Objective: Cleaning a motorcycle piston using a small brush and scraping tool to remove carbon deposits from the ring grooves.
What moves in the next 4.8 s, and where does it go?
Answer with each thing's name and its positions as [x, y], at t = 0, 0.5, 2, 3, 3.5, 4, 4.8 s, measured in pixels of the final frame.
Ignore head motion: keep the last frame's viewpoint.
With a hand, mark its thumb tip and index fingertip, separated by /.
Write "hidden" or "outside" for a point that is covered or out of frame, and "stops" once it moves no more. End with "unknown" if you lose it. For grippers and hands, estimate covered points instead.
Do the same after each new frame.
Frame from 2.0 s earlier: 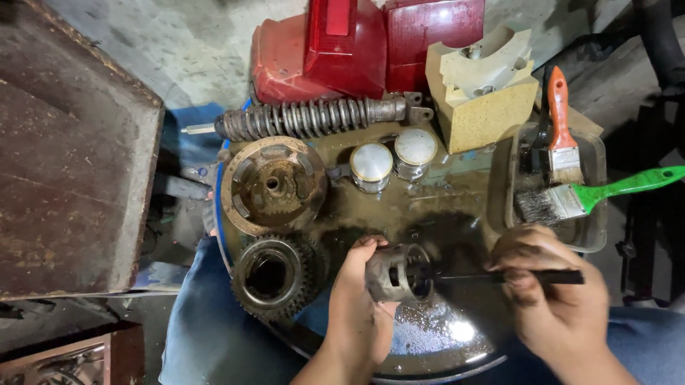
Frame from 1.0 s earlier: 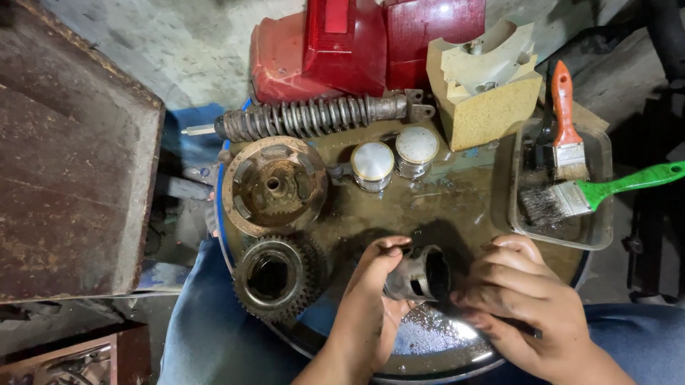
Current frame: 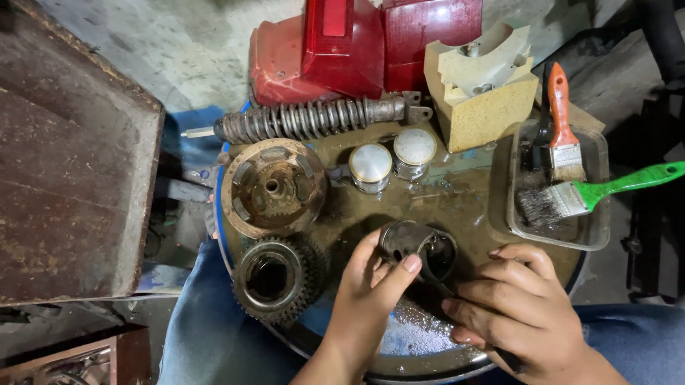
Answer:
dirty metal piston: [418, 250] [414, 248] [387, 238] [378, 237] [377, 240] [376, 239] [403, 241]
small black brush: [471, 315] [473, 314] [513, 296] [478, 324] [472, 315] [485, 293] [525, 302]
left hand: [416, 257]/[410, 228] [408, 251]/[408, 231] [367, 246]/[361, 219] [357, 251]/[358, 216] [356, 252]/[354, 214] [355, 250]/[348, 217] [407, 257]/[389, 214]
right hand: [452, 332]/[449, 308] [461, 336]/[449, 307] [547, 318]/[510, 301] [487, 341]/[460, 327] [468, 340]/[462, 321] [493, 312]/[477, 297] [559, 312]/[528, 306]

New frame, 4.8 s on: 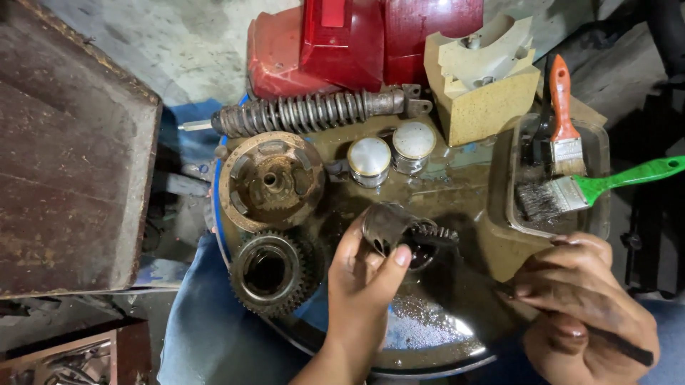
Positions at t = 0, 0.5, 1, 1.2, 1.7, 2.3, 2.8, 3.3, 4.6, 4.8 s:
dirty metal piston: [399, 235] [413, 241] [414, 242] [415, 244] [420, 244] [418, 242] [415, 238] [416, 242] [425, 250] [415, 239]
small black brush: [520, 296] [482, 287] [511, 300] [494, 297] [493, 304] [491, 298] [499, 305] [470, 308] [481, 312] [486, 310]
left hand: [403, 251]/[386, 208] [424, 264]/[411, 220] [418, 255]/[406, 216] [420, 259]/[412, 218] [429, 268]/[406, 219] [432, 269]/[411, 215] [422, 258]/[411, 218] [425, 256]/[420, 228] [438, 271]/[430, 229] [426, 256]/[423, 230]
right hand: [553, 306]/[523, 300] [489, 300]/[466, 280] [533, 317]/[504, 296] [495, 317]/[478, 294] [489, 319]/[472, 296] [487, 317]/[474, 286] [498, 334]/[492, 309] [449, 328]/[450, 298] [464, 331]/[459, 295] [478, 338]/[475, 304]

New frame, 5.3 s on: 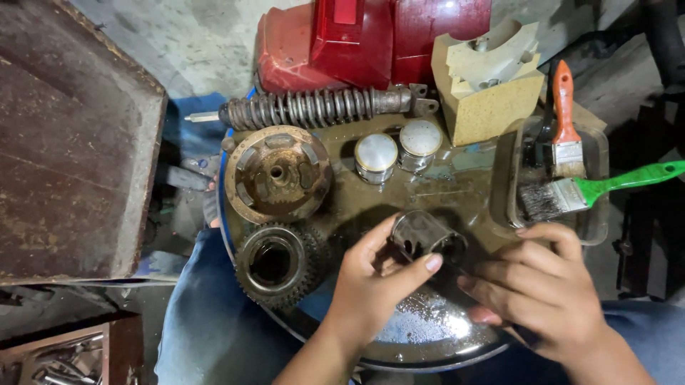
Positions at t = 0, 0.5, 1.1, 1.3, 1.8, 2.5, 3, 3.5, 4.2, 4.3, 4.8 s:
dirty metal piston: [427, 241] [420, 232] [418, 230] [408, 226] [417, 229] [412, 231] [407, 229] [415, 238] [411, 240] [414, 244] [409, 240]
small black brush: [487, 298] [489, 285] [494, 251] [502, 256] [492, 252] [483, 253] [493, 255] [493, 260] [506, 258] [485, 262] [504, 256]
left hand: [438, 259]/[435, 225] [428, 248]/[423, 218] [429, 246]/[418, 211] [413, 237]/[400, 204] [427, 248]/[408, 207] [421, 244]/[402, 209] [411, 243]/[385, 219] [423, 256]/[400, 202] [424, 251]/[410, 211] [429, 257]/[411, 214] [419, 246]/[410, 213]
right hand: [467, 313]/[465, 286] [488, 300]/[472, 285] [505, 260]/[485, 253] [521, 262]/[497, 259] [495, 250]/[474, 250] [484, 255]/[463, 253] [503, 255]/[489, 248] [499, 258]/[479, 257] [519, 254]/[500, 248] [490, 259]/[473, 256] [518, 248]/[500, 246]

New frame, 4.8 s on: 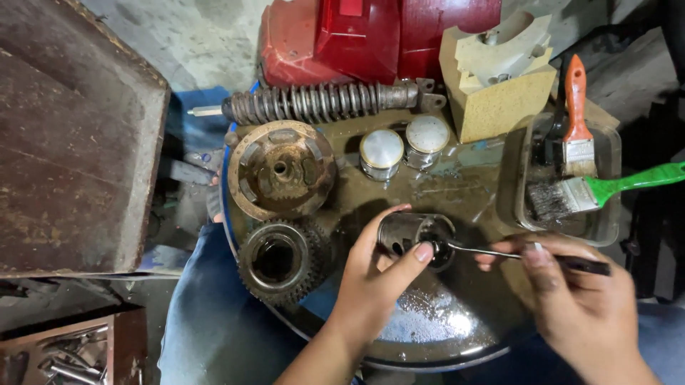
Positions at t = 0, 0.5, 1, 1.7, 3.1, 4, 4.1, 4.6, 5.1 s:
small black brush: [513, 256] [487, 259] [500, 270] [518, 267] [506, 262] [480, 262] [497, 257] [489, 260] [481, 256]
left hand: [426, 245]/[417, 210] [419, 244]/[420, 221] [420, 247]/[413, 214] [429, 250]/[421, 215] [417, 243]/[411, 215] [431, 253]/[407, 209] [427, 249]/[407, 206] [424, 253]/[389, 204] [420, 247]/[392, 204]
right hand: [528, 248]/[508, 245] [493, 259]/[472, 256] [504, 269]/[483, 263] [530, 264]/[511, 263] [516, 257]/[493, 257] [487, 262]/[467, 257] [507, 257]/[491, 248] [498, 256]/[472, 254] [491, 255]/[470, 263]

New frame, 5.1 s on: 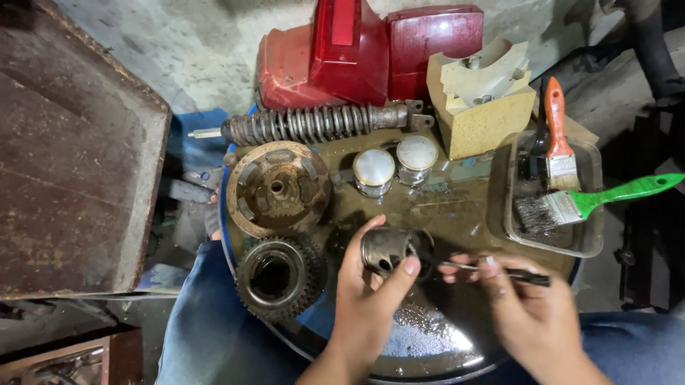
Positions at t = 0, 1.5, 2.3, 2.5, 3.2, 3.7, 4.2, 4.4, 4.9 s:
small black brush: [474, 268] [493, 270] [467, 274] [498, 270] [484, 267] [476, 269] [482, 271] [489, 268] [476, 270]
left hand: [414, 260]/[387, 219] [415, 259]/[387, 216] [419, 263]/[392, 220] [409, 256]/[387, 218] [427, 268]/[388, 217] [420, 262]/[393, 219] [427, 269]/[394, 216] [414, 258]/[389, 218] [427, 269]/[392, 218]
right hand: [484, 267]/[465, 276] [504, 266]/[483, 261] [476, 274]/[460, 271] [512, 264]/[483, 261] [492, 269]/[478, 263] [482, 273]/[469, 261] [490, 270]/[474, 263] [501, 267]/[481, 261] [484, 269]/[468, 262]

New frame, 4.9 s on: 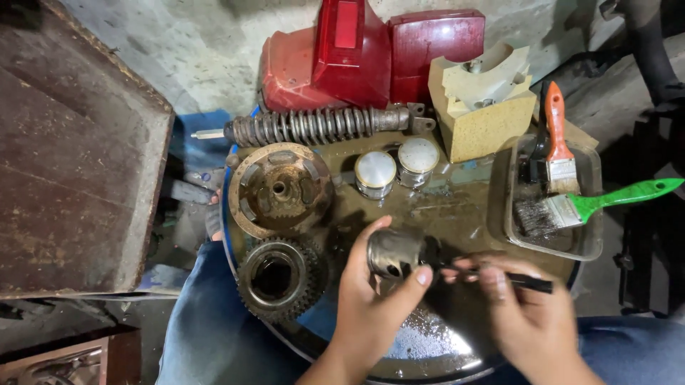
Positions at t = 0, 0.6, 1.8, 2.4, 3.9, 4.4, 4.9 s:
small black brush: [475, 273] [488, 266] [459, 275] [481, 274] [463, 275] [491, 276] [470, 277]
left hand: [426, 272]/[392, 221] [414, 259]/[389, 219] [409, 259]/[380, 221] [414, 264]/[382, 221] [420, 266]/[390, 222] [410, 261]/[385, 221] [427, 275]/[392, 224]
right hand: [484, 272]/[467, 265] [501, 264]/[480, 258] [467, 275]/[448, 273] [488, 274]/[466, 268] [470, 273]/[450, 271] [504, 269]/[474, 268] [478, 273]/[455, 270]

